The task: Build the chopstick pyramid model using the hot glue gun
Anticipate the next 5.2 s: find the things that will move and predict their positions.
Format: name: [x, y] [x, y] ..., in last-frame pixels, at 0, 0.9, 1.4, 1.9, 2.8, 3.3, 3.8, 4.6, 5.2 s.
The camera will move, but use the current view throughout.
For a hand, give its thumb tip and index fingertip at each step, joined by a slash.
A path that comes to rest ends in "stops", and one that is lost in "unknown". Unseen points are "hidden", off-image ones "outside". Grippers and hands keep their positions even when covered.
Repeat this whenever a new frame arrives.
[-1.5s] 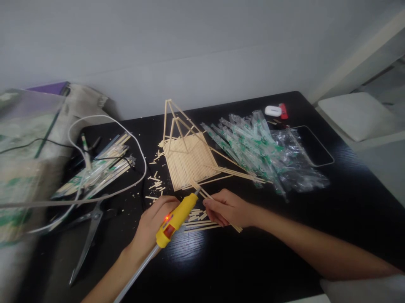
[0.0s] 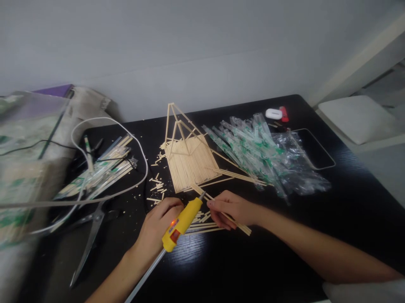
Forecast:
yellow hot glue gun: [181, 225] [176, 218] [173, 214] [175, 218] [181, 224] [168, 212] [163, 207] [156, 205] [155, 205]
glued pair of wooden chopsticks: [221, 210] [222, 208] [221, 210] [221, 209] [221, 209] [221, 209] [222, 207] [205, 203] [206, 195]
left hand: [176, 211]/[183, 210] [173, 210]/[180, 207] [172, 208]/[178, 205] [172, 210]/[180, 207] [175, 210]/[182, 209] [167, 205]/[173, 200] [171, 201]/[169, 198] [179, 205]/[171, 208] [183, 211]/[170, 212]
right hand: [203, 202]/[218, 226] [204, 201]/[219, 224] [203, 203]/[218, 225] [203, 203]/[218, 225] [203, 203]/[218, 225] [204, 202]/[219, 225] [208, 193]/[208, 212] [204, 199]/[199, 201] [207, 190]/[200, 191]

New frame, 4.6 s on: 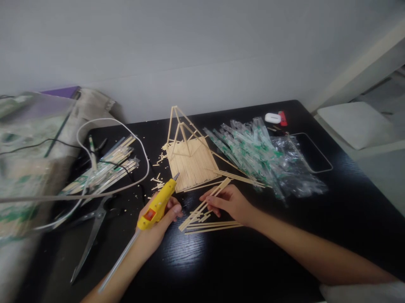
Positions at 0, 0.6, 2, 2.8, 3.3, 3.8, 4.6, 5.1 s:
yellow hot glue gun: [157, 205] [157, 204] [159, 202] [167, 206] [172, 213] [171, 211] [171, 214] [166, 210]
glued pair of wooden chopsticks: [205, 204] [206, 196] [206, 235] [212, 216] [214, 214] [214, 216] [215, 217] [213, 214]
left hand: [180, 205]/[172, 208] [184, 211]/[171, 211] [183, 209]/[175, 207] [178, 208]/[178, 204] [183, 212]/[181, 206] [182, 211]/[182, 205] [182, 211]/[180, 206] [178, 208]/[176, 204]
right hand: [204, 199]/[200, 201] [208, 191]/[201, 192] [198, 240]/[201, 235] [202, 209]/[203, 210] stops

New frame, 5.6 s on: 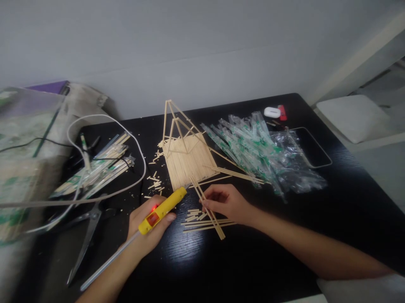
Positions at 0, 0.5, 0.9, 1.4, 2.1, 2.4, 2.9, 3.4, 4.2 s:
yellow hot glue gun: [162, 210] [162, 208] [161, 208] [161, 207] [160, 207] [160, 206] [159, 209] [158, 206] [159, 201]
glued pair of wooden chopsticks: [209, 209] [214, 197] [216, 194] [212, 194] [212, 194] [213, 193] [216, 198] [207, 226] [202, 232]
left hand: [173, 211]/[171, 207] [173, 208]/[172, 205] [173, 207]/[172, 204] [172, 206]/[172, 202] [174, 207]/[175, 204] [174, 207]/[174, 204] [179, 208]/[173, 212] [182, 209]/[176, 210] [183, 206]/[171, 206]
right hand: [199, 204]/[202, 204] [206, 186]/[200, 187] [207, 182]/[201, 187] [207, 185]/[199, 188] [206, 190]/[204, 187] [208, 189]/[207, 184] [207, 195]/[207, 187] [200, 204]/[188, 230] [194, 202]/[180, 232]

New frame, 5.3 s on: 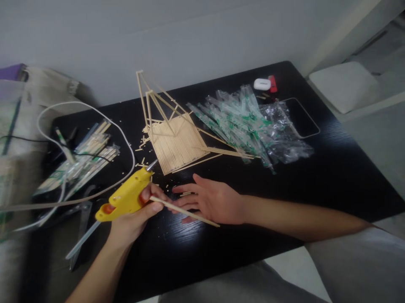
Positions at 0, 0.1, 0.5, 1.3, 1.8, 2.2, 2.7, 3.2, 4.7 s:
yellow hot glue gun: [127, 196] [125, 197] [124, 200] [134, 197] [136, 199] [136, 198] [135, 194] [123, 184] [113, 182]
glued pair of wooden chopsticks: [185, 211] [184, 212] [180, 213] [183, 214] [184, 216] [184, 217] [180, 224] [168, 211] [167, 192]
left hand: [162, 202]/[148, 201] [160, 205]/[146, 204] [157, 214]/[145, 205] [164, 215]/[153, 206] [166, 216]/[154, 208] [165, 217]/[154, 209] [162, 209]/[154, 204] [142, 198]/[137, 190] [147, 181]/[131, 181]
right hand: [189, 173]/[173, 192] [190, 171]/[174, 190] [191, 168]/[175, 184] [190, 169]/[174, 187] [188, 174]/[173, 191] [187, 177]/[173, 193] [188, 173]/[175, 188] [201, 214]/[184, 178] [186, 198]/[187, 204]

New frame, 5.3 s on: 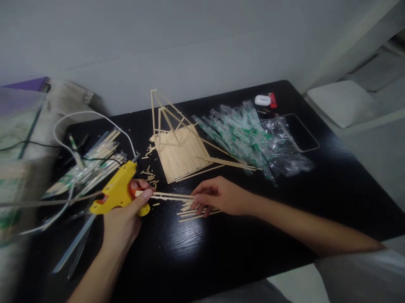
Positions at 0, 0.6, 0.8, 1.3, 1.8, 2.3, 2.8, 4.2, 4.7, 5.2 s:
yellow hot glue gun: [117, 190] [126, 188] [126, 187] [124, 187] [125, 190] [127, 188] [126, 187] [121, 188] [123, 190] [109, 189]
glued pair of wooden chopsticks: [171, 197] [177, 192] [177, 191] [174, 187] [175, 188] [175, 183] [174, 181] [173, 182] [174, 184] [163, 177]
left hand: [153, 189]/[137, 189] [157, 189]/[143, 189] [157, 188]/[144, 188] [155, 186]/[141, 188] [156, 188]/[142, 189] [143, 181]/[147, 180] [156, 185]/[147, 183] [148, 185]/[142, 187] [151, 186]/[147, 189] [141, 182]/[136, 186]
right hand: [190, 201]/[191, 201] [192, 189]/[193, 187] [195, 185]/[192, 188] [200, 175]/[196, 193] [194, 182]/[197, 190] [196, 177]/[200, 185] [196, 177]/[199, 185] [194, 178]/[205, 178] [195, 181]/[198, 189] [203, 164]/[204, 174]

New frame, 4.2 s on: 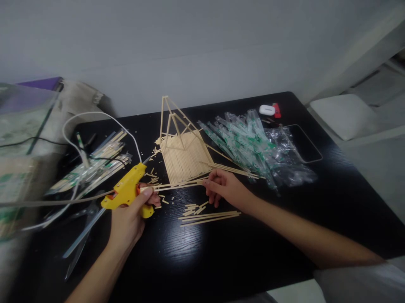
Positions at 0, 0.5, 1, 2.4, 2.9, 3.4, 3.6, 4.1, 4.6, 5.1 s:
yellow hot glue gun: [127, 189] [128, 190] [116, 190] [131, 189] [130, 187] [129, 187] [130, 188] [144, 192] [138, 192] [154, 201]
glued pair of wooden chopsticks: [177, 186] [179, 187] [167, 180] [179, 189] [178, 189] [177, 189] [177, 191] [188, 200] [207, 192] [208, 187]
left hand: [153, 187]/[147, 189] [155, 189]/[151, 192] [146, 184]/[141, 188] [156, 188]/[152, 190] [155, 186]/[149, 189] [155, 185]/[149, 189] [156, 187]/[150, 190] [167, 193]/[165, 200] [151, 190]/[161, 195] [166, 201]/[167, 203]
right hand: [198, 182]/[209, 183] [200, 186]/[201, 194] [208, 169]/[207, 179] [197, 192]/[203, 197] [199, 191]/[201, 196] [198, 200]/[199, 199] [197, 199]/[201, 203] [196, 212]/[201, 219] [199, 192]/[200, 200] [200, 188]/[199, 195]

